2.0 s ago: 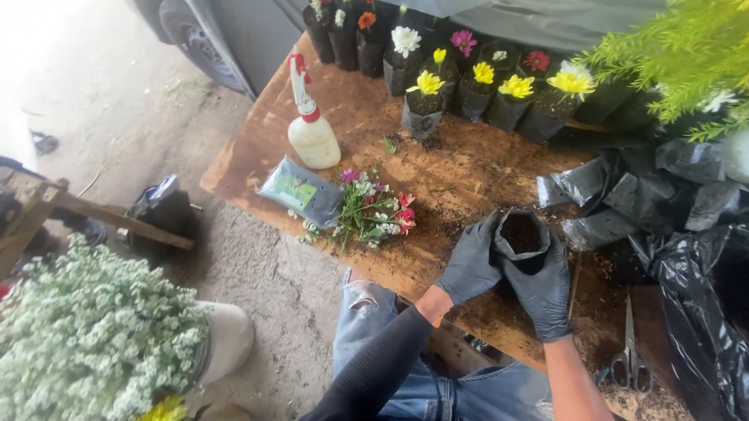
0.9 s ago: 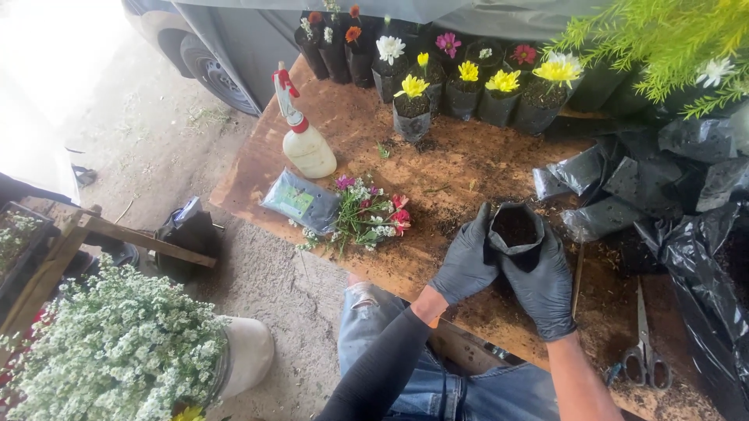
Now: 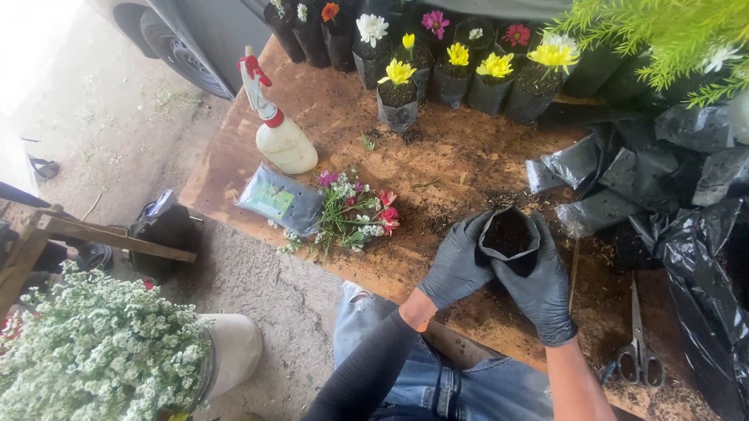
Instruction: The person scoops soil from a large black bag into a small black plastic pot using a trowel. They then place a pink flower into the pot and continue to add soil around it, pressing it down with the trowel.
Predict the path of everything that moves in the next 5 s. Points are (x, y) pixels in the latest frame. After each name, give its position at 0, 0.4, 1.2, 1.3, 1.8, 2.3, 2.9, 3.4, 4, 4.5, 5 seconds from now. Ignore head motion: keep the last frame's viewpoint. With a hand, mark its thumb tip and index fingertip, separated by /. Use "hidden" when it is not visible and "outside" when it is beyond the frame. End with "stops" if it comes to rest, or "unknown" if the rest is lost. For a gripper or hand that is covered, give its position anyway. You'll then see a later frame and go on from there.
pink flower with yellow center: (386, 200) (386, 200) (386, 200) (386, 200) (386, 200) (386, 200) (386, 200) (386, 200) (400, 179) (417, 156) (407, 214)
bunch of white and red cut flowers: (357, 214) (357, 214) (357, 214) (357, 214) (357, 214) (357, 214) (357, 214) (357, 214) (398, 214) (429, 243) (431, 244)
left hand: (498, 261)/(500, 216) (498, 263)/(500, 205) (492, 259)/(475, 195) (491, 259)/(476, 200) (479, 228)/(488, 202) (504, 229)/(496, 204) (489, 223)/(494, 210) (370, 229)/(374, 221) (404, 193)/(407, 190) (419, 171)/(428, 175) (419, 235)/(419, 222)
right hand: (488, 259)/(532, 210) (488, 263)/(525, 215) (502, 260)/(530, 215) (505, 262)/(531, 215) (514, 267)/(531, 217) (512, 263)/(550, 207) (506, 263)/(547, 210) (503, 260)/(546, 209) (509, 256)/(549, 210) stops

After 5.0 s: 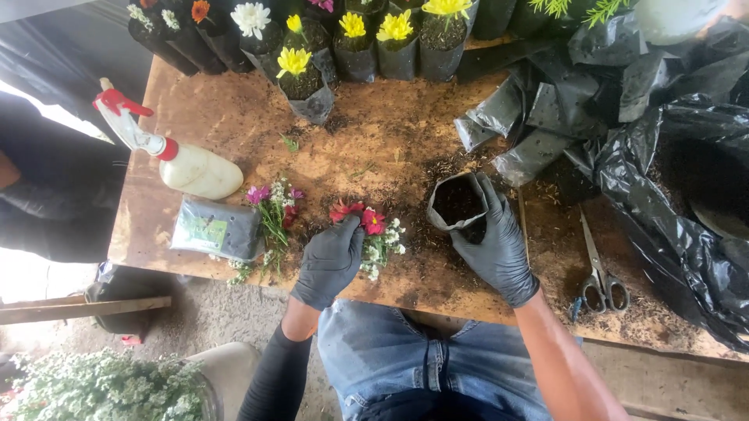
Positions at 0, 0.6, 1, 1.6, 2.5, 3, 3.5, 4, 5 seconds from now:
pink flower with yellow center: (345, 212) (303, 191) (325, 202) (425, 183) (460, 178) (465, 182) (461, 180) (462, 183) (479, 195)
bunch of white and red cut flowers: (374, 237) (323, 216) (313, 215) stops
left hand: (361, 230)/(358, 217) (303, 202)/(305, 202) (326, 208)/(322, 202) (433, 192)/(420, 177) (468, 184)/(456, 174) (469, 188)/(458, 182) (467, 187)/(453, 180) (464, 190)/(454, 187) (458, 201)/(463, 180)
right hand: (451, 232)/(479, 168) (452, 231)/(478, 168) (453, 231)/(477, 170) (451, 231)/(477, 171) (456, 226)/(486, 166) (456, 229)/(486, 167) (453, 227)/(485, 167) (455, 229)/(485, 169) (455, 232)/(478, 194)

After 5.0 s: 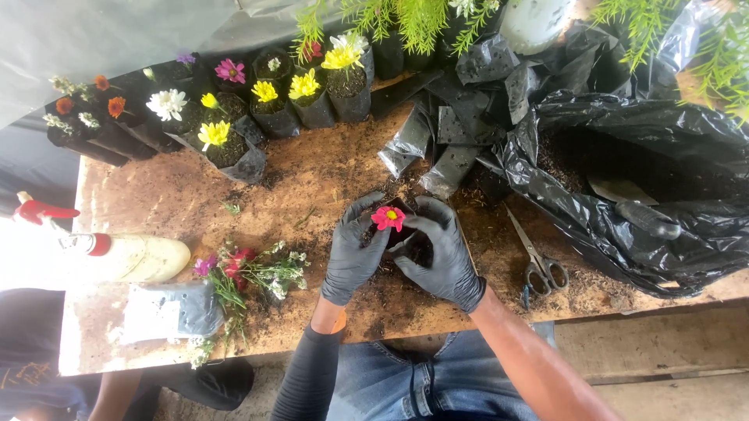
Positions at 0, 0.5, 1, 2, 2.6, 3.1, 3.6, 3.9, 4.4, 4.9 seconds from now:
small black plastic pot: (401, 234) (397, 233) (393, 232) (392, 231) (409, 237) (414, 235) (415, 236) stops
pink flower with yellow center: (389, 218) (388, 218) (379, 215) (413, 231) stops
metal trowel with dark handle: (632, 203) (632, 203) (632, 203) (632, 203) (632, 203) (632, 203) (632, 203) (640, 205) (689, 176) (645, 165)
left hand: (391, 224)/(390, 204) (401, 224)/(397, 207) (395, 221)/(393, 205) (354, 208)/(369, 187) (365, 225)/(380, 196) (375, 236)/(389, 200) (392, 239)/(397, 219) (389, 236)/(394, 213) (399, 238)/(404, 225) (401, 237)/(405, 223)
right hand: (397, 253)/(405, 214) (412, 247)/(406, 239) (419, 240)/(407, 238) (415, 244)/(421, 200) (422, 258)/(430, 193) (428, 260)/(447, 200) (643, 259)/(717, 258) (628, 206)/(649, 193) (674, 197)/(659, 175) (637, 178)/(632, 162)

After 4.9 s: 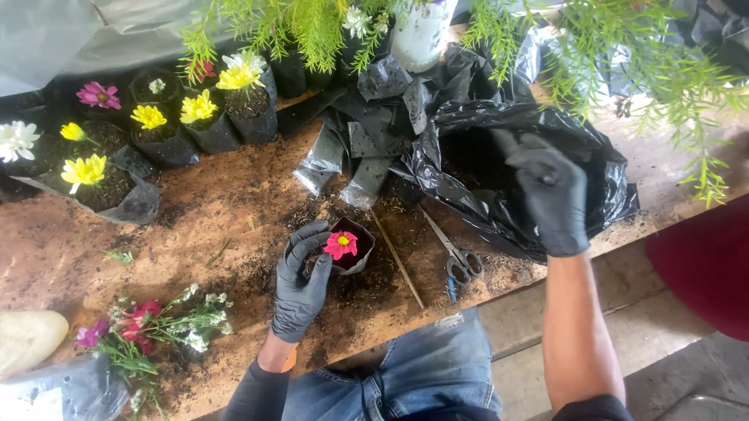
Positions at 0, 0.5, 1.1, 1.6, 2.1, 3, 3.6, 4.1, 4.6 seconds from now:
small black plastic pot: (348, 248) (349, 249) (347, 246) (343, 245) (340, 247) (340, 247) (345, 249) (338, 248) (324, 252)
metal trowel with dark handle: (521, 154) (537, 149) (527, 145) (521, 160) (431, 226) (420, 212) (418, 213) (410, 218) (387, 227)
left hand: (328, 251)/(330, 236) (328, 252)/(332, 236) (326, 252)/(327, 239) (324, 252)/(325, 231) (329, 254)/(323, 223) (324, 251)/(327, 235) (332, 246)/(325, 227) (320, 234)/(324, 226) (312, 238)/(312, 221)
right hand: (517, 165)/(511, 153) (537, 141)/(553, 142) (559, 134)/(559, 136) (566, 152)/(567, 154) (468, 208)/(460, 202) (432, 193)/(436, 188) (425, 196)/(431, 189) (416, 202)/(423, 195) (392, 210)/(395, 207)

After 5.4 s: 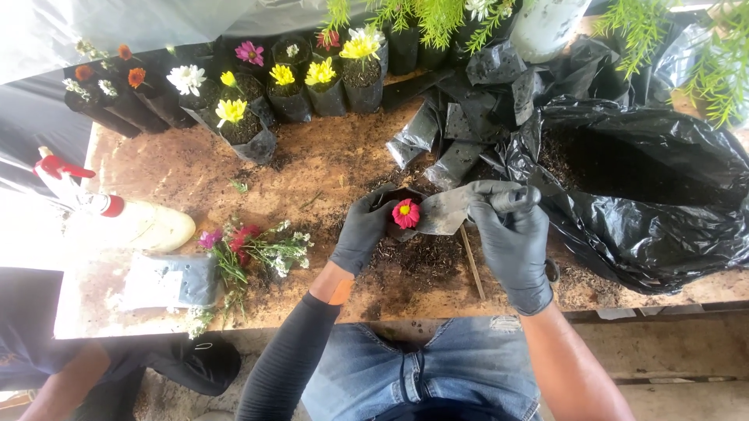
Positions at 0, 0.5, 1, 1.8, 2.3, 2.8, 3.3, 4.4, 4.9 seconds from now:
metal trowel with dark handle: (466, 206) (460, 207) (467, 205) (683, 190) (633, 173) (629, 164) (646, 167) (509, 218) (468, 207)
left hand: (395, 202)/(394, 187) (396, 206)/(391, 187) (396, 202)/(391, 188) (400, 211)/(401, 192) (416, 230)/(396, 201) (427, 244)/(398, 184) (422, 230)/(379, 181) (386, 224)/(390, 209) (388, 227)/(392, 218)
right hand: (473, 195)/(478, 190) (475, 194)/(486, 190) (476, 194)/(485, 190) (735, 197)/outside (631, 164)/(644, 161) (644, 156)/(658, 154) (668, 170)/(692, 159) (537, 216)/(547, 207) (474, 206)/(486, 189)

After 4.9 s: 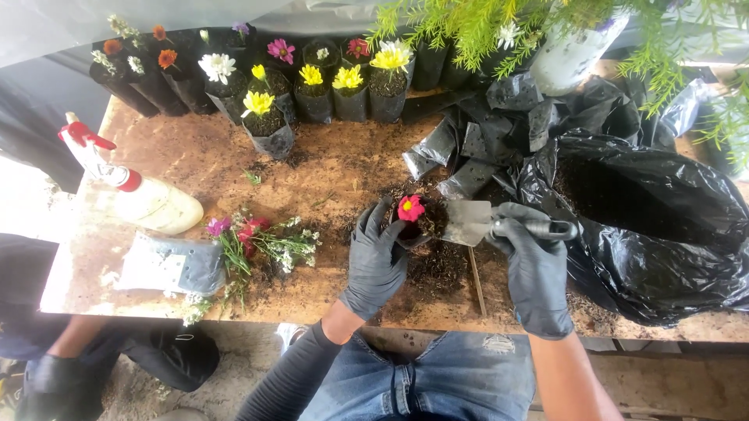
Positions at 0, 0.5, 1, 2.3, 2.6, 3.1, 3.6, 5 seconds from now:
metal trowel with dark handle: (489, 223) (480, 218) (475, 218) (470, 231) (475, 233) (649, 222) (636, 206) (495, 246)
left hand: (403, 235)/(408, 226) (394, 243)/(402, 218) (398, 240)/(412, 238) (397, 244)/(406, 226) (397, 243)/(407, 224) (399, 243)/(408, 210) (399, 251)/(402, 213) (394, 221)/(397, 231)
right hand: (495, 223)/(508, 208) (488, 215)/(497, 202) (480, 212)/(490, 202) (471, 227)/(479, 216) (482, 233)/(491, 222) (650, 225)/(656, 230) (648, 197)/(665, 194) (507, 244)/(518, 235)

